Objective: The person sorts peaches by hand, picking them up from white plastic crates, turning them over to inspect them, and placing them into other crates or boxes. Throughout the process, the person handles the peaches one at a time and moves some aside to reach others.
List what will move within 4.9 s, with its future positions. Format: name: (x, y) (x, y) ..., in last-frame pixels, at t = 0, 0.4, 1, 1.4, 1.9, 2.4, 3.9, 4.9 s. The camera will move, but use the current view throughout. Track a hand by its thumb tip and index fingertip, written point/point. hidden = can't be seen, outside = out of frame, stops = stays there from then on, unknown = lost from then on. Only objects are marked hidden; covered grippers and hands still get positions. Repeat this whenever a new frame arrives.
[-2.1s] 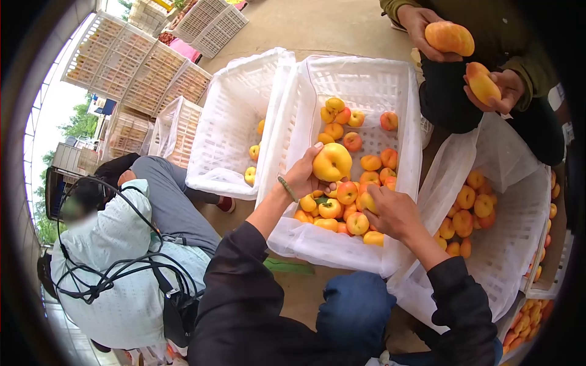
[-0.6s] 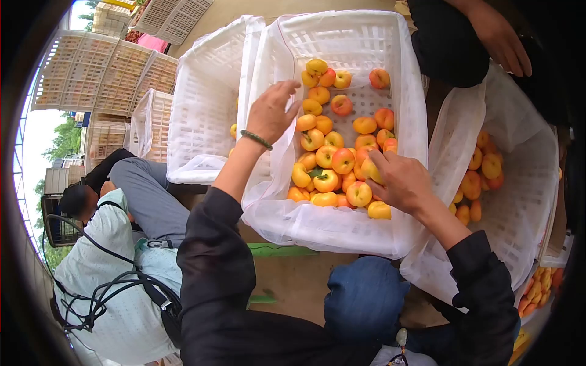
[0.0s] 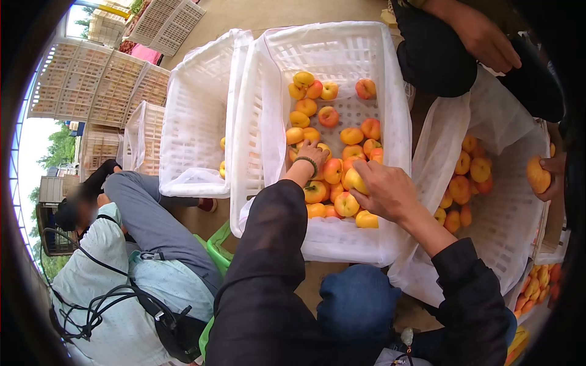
yellow-orange flat peach: (356, 180) (358, 180) (451, 312) (428, 353) (418, 350) (458, 336) (543, 216) hidden
yellow peach with red blush: (320, 152) (310, 136) (355, 290) (381, 319) (386, 289) (448, 298) (475, 285) (385, 238)
left hand: (315, 170)/(323, 158) (308, 152)/(318, 142) (373, 326)/(336, 239) (321, 299)/(389, 279) (318, 253)/(390, 230) (441, 360)/(442, 266) (484, 285)/(475, 256) (321, 156)/(321, 137)
right hand: (357, 191)/(363, 171) (356, 192)/(365, 174) (439, 261)/(407, 260) (430, 318)/(376, 291) (427, 302)/(416, 241) (489, 283)/(462, 261) (552, 201)/(551, 194) (371, 252)/(375, 229)

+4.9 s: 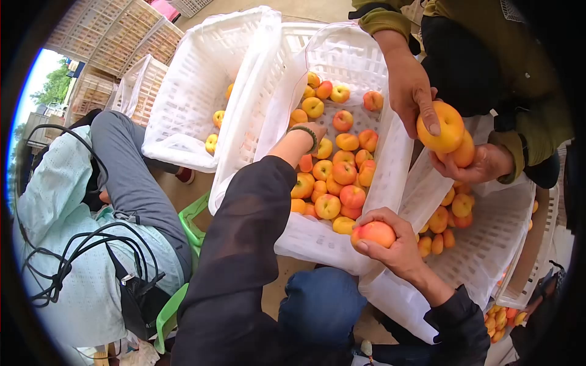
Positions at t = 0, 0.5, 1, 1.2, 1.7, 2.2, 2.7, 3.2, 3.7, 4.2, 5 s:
yellow peach with red blush: (374, 236) (380, 229) (390, 236) (392, 274) (386, 306) (412, 341) (484, 345) (474, 308) (516, 321) (507, 273) hidden
large yellow flat peach: hidden hidden (321, 150) (305, 195) (364, 261) (381, 301) (489, 306) (474, 271) (471, 287) (398, 258) hidden
left hand: (316, 151)/(319, 134) (332, 156)/(326, 137) (322, 139)/(330, 136) (267, 180)/(339, 145) (361, 265)/(388, 229) (385, 298)/(385, 253) outside outside (469, 301)/(476, 273) (396, 257)/(405, 255) (425, 282)/(427, 272)
right hand: (358, 246)/(364, 226) (372, 223)/(369, 217) (399, 213)/(385, 217) (401, 243)/(380, 249) (375, 282)/(363, 252) (405, 324)/(386, 281) (491, 332)/(489, 283) (479, 283)/(474, 262) (528, 294)/(516, 292) (505, 276)/(509, 261) (506, 291)/(508, 274)

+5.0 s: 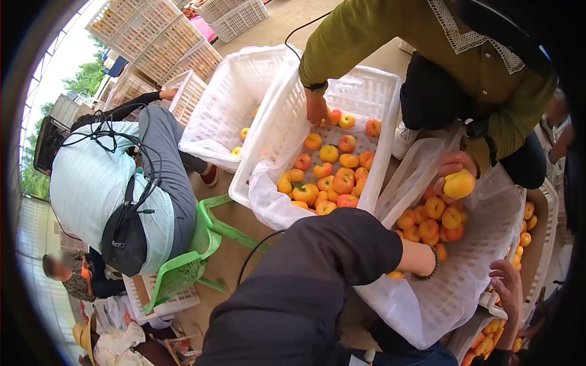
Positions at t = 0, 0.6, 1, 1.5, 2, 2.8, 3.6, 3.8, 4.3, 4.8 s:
yellow peach: hidden hidden hidden hidden (339, 170) (399, 208) (382, 263) stops
left hand: (406, 277)/(409, 269) (343, 180)/(336, 174) (335, 180)/(330, 174) (349, 179)/(338, 167) (338, 173)/(338, 160) (383, 189)/(394, 223) (322, 219)/(323, 213) (321, 218)/(322, 211) (319, 217)/(316, 207) (326, 221)/(324, 209)
right hand: (491, 284)/(493, 269) (373, 307)/(375, 292) (367, 310)/(373, 291) (372, 307)/(371, 289) (371, 307)/(372, 289) (402, 206)/(403, 177) (381, 261)/(380, 260) (380, 265)/(379, 263) (526, 250)/(523, 248) (510, 271)/(507, 266)

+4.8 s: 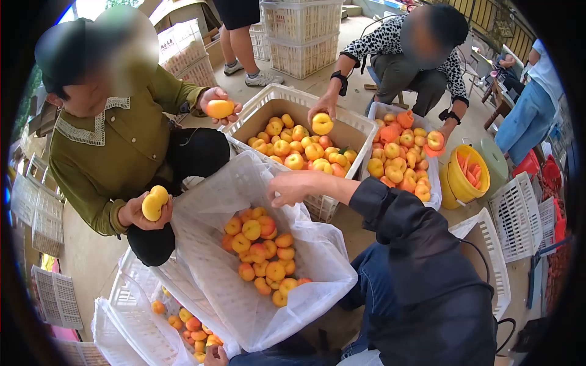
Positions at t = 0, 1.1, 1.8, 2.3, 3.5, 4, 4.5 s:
orange flat peach: hidden hidden hidden (211, 302) (191, 304) stops
left hand: (221, 347)/(214, 344) (188, 335)/(185, 332) (193, 296)/(190, 292) (217, 311)/(204, 292) (227, 327)/(217, 312) (203, 316)/(200, 311) (222, 326)/(212, 316)

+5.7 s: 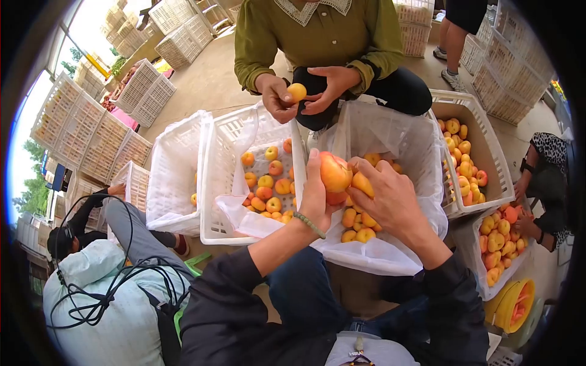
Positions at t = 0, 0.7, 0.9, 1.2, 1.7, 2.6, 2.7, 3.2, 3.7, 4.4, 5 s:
orange flat peach: (363, 186) (430, 182) (430, 202) (470, 196) (478, 164) (483, 178) hidden hidden hidden hidden hidden
large red-yellow peach: (333, 171) (422, 159) (430, 159) (472, 153) (480, 132) (476, 167) (478, 166) hidden hidden hidden hidden
red-orange peach: (335, 196) (397, 182) (413, 179) (414, 158) (430, 158) (395, 174) (393, 177) (448, 201) (492, 181) hidden hidden
left hand: (310, 150)/(338, 163) (418, 146)/(413, 148) (410, 146)/(420, 150) (410, 158)/(412, 140) (426, 156)/(428, 138) (394, 173)/(391, 165) (393, 176)/(388, 168) (449, 200)/(446, 176) (277, 215)/(275, 211) (257, 223)/(252, 212) (221, 218)/(216, 219)
right hand: (350, 192)/(358, 165) (414, 181)/(425, 150) (431, 177)/(426, 155) (486, 159)/(453, 149) (491, 139)/(470, 134) (477, 159)/(477, 156) (480, 155)/(479, 151) (457, 194)/(446, 187) (492, 182)/(490, 170) (490, 174)/(486, 162) (281, 241)/(269, 225)

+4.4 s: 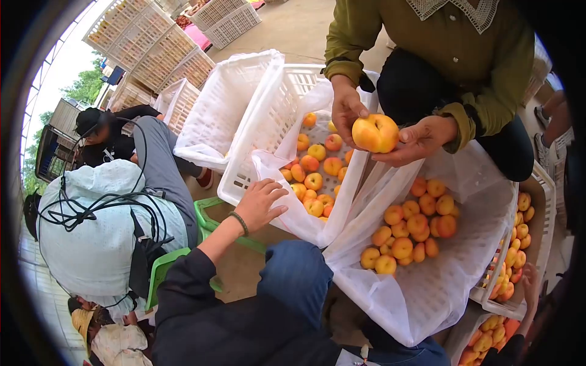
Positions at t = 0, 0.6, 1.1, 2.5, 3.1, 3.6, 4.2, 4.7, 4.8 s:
pale yellow peach: hidden hidden hidden hidden (323, 189) (342, 197) (350, 217) (366, 227) (363, 230)
white mesh crate liner: (316, 165) (302, 161) (293, 166) (306, 165) stops
left hand: (283, 206)/(284, 190) (250, 179)/(245, 177) (223, 198)/(221, 190) (354, 177)/(355, 174) (333, 169)/(337, 192) (331, 207)/(327, 197) (323, 207)/(329, 196) (314, 184)/(315, 178) (309, 185)/(313, 181)
right hand: (524, 281)/(529, 267) (296, 244)/(293, 219) (304, 255)/(301, 252) (314, 253)/(303, 235) (316, 199)/(326, 164) (355, 179)/(340, 176) (358, 202)/(348, 200) (369, 215)/(364, 207) (367, 217)/(363, 209)

